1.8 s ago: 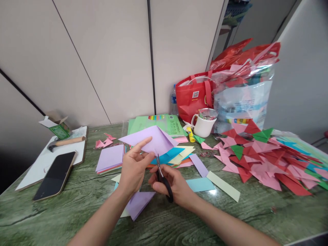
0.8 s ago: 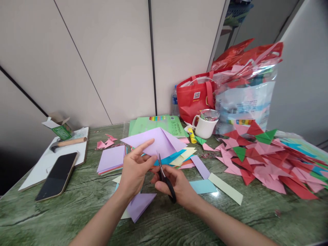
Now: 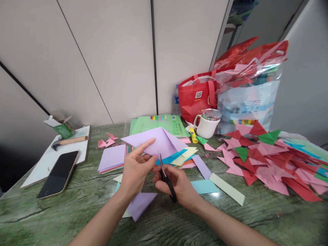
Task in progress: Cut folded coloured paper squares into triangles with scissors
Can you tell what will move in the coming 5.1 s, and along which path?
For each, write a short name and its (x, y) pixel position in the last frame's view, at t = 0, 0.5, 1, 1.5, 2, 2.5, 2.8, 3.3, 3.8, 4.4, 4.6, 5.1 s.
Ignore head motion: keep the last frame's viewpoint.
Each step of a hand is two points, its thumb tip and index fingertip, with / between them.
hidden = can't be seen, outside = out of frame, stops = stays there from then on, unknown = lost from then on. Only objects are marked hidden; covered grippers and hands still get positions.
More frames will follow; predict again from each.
folded purple paper: (157, 141) (157, 142) (158, 142) (158, 142) (160, 143) (160, 145) (160, 145) (161, 145) (164, 147) stops
left hand: (161, 156)/(155, 139) (161, 156)/(155, 139) (162, 156)/(155, 139) (162, 157)/(156, 139) (158, 154)/(157, 141) (159, 155)/(158, 143) (159, 155)/(158, 143) (160, 156)/(157, 144) (164, 159)/(163, 146) (163, 160)/(162, 145) stops
right hand: (154, 186)/(155, 174) (154, 187)/(155, 174) (154, 185)/(157, 176) (154, 183)/(157, 178) (154, 185)/(157, 177) (156, 186)/(158, 177) (155, 186)/(158, 178) (155, 183)/(159, 179) (155, 185)/(164, 179) (156, 183)/(165, 180) (156, 183)/(164, 179) (156, 181)/(161, 177)

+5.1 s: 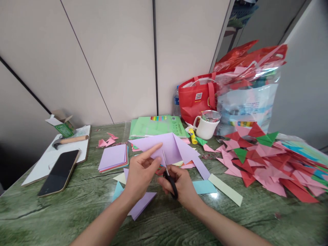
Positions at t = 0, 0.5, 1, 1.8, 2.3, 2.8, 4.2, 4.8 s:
left hand: (163, 158)/(161, 144) (159, 155)/(158, 142) (155, 151)/(154, 140) stops
right hand: (156, 180)/(160, 177) (154, 185)/(163, 179) (157, 188)/(157, 170) (155, 182)/(158, 171) (155, 182)/(159, 174) (155, 179)/(161, 176) (158, 179)/(162, 170) (160, 180)/(171, 176)

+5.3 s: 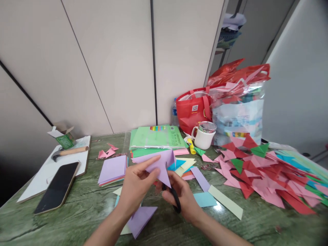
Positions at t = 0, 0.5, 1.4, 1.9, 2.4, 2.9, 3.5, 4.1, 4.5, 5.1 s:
black-handled scissors: (173, 193) (175, 190) (175, 192) (176, 196) (176, 194) (176, 191) (177, 191) (203, 212) (197, 196) (189, 176)
folded purple paper: (161, 162) (166, 164) (167, 165) (166, 167) (167, 165) (167, 164) (168, 164) (172, 214) (172, 214) (171, 167)
small purple paper triangle: hidden hidden hidden hidden hidden hidden hidden (131, 195) (125, 189) (125, 189)
left hand: (161, 171)/(162, 157) (163, 173)/(164, 159) (165, 175)/(165, 160) (165, 175)/(167, 162) (166, 175)/(166, 161) (166, 173)/(166, 161) (166, 174)/(166, 161) (136, 192)/(135, 180) (162, 193)/(162, 196) (174, 170)/(174, 173)
right hand: (161, 195)/(161, 177) (160, 191)/(162, 176) (159, 194)/(162, 180) (158, 192)/(163, 181) (158, 191)/(162, 180) (159, 189)/(163, 184) (159, 189)/(167, 186) (176, 217)/(170, 214) unknown

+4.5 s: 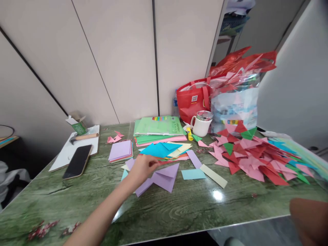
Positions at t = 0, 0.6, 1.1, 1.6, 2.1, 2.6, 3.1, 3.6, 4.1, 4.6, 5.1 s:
black-handled scissors: (183, 161) (180, 149) (177, 142) (173, 150) (161, 166) (163, 164) stops
folded purple paper: (167, 177) (164, 141) (162, 137) (152, 131) (148, 130) (153, 134) (153, 134) (153, 134) (153, 134) (155, 135) (156, 135)
left hand: (158, 165)/(159, 168) (167, 144)/(168, 148) (162, 142)/(156, 128) (156, 139)/(154, 133) (153, 141)/(152, 133) (157, 145)/(156, 137) stops

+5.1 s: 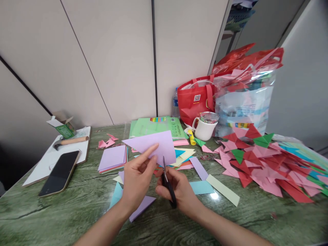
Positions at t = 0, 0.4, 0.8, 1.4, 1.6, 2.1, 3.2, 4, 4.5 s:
folded purple paper: (156, 146) (156, 146) (156, 146) (159, 149) stops
right hand: (153, 191)/(158, 180) (153, 190)/(158, 181) (154, 188)/(158, 182) (156, 188)/(158, 180) (156, 188)/(163, 183) (157, 188)/(162, 181) (157, 186)/(161, 182) (160, 193)/(156, 174) (161, 188)/(160, 179)

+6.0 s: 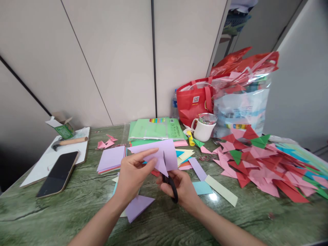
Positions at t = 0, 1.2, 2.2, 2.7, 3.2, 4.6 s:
black-handled scissors: (169, 180) (167, 184) (167, 190) (167, 190) (166, 189) (169, 190)
folded purple paper: (160, 154) (159, 157) (159, 164) (159, 165) (158, 164) (162, 167)
left hand: (158, 160)/(159, 150) (153, 157)/(155, 150) (152, 165)/(152, 156) (151, 165)/(151, 157) (150, 165)/(150, 157) (153, 168)/(153, 159)
right hand: (158, 186)/(161, 181) (156, 185)/(160, 184) (155, 189)/(162, 189) (155, 188)/(161, 190) (153, 188)/(159, 187) (156, 189)/(162, 177)

